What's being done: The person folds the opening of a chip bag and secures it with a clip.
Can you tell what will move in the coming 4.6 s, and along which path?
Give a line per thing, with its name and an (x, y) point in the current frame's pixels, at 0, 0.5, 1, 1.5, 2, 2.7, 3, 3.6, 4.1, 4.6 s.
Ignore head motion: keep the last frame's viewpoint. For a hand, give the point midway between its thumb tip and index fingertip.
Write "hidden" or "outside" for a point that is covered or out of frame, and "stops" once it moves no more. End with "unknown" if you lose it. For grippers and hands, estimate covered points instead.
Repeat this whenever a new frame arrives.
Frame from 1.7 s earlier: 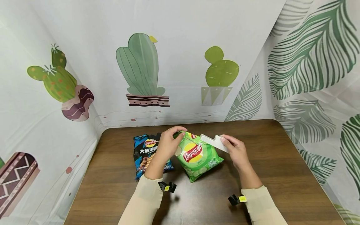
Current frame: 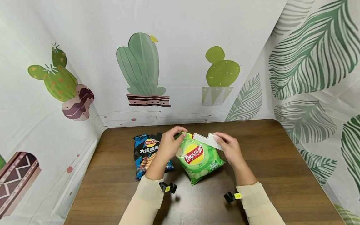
white bag clip: (208, 141) (206, 140) (204, 140) (202, 140) (201, 139) (201, 139) (202, 139) (204, 138) (206, 137) (208, 137)
left hand: (188, 132) (189, 132) (189, 131) (189, 129) (190, 129) (189, 129) (187, 128) (177, 123) (173, 126) (175, 134)
right hand: (216, 136) (214, 135) (212, 134) (210, 134) (208, 134) (208, 135) (209, 134) (211, 134) (213, 134) (215, 134)

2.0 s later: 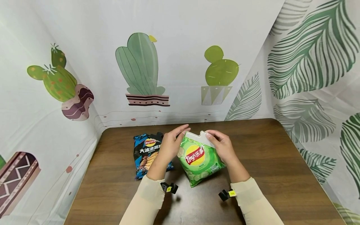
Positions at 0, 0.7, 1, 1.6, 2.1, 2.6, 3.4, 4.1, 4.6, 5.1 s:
green Lay's chip bag: (199, 159) (199, 159) (199, 158) (199, 156) (199, 155) (199, 154) (201, 152) (201, 150) stops
white bag clip: (201, 139) (200, 139) (201, 138) (203, 137) (205, 137) (207, 137) stops
left hand: (189, 128) (189, 128) (187, 128) (176, 122) (173, 126) (175, 133) (186, 144) (188, 150) (192, 154) (194, 156)
right hand: (208, 133) (207, 134) (208, 134) (211, 133) (213, 134) (214, 134) (217, 135) stops

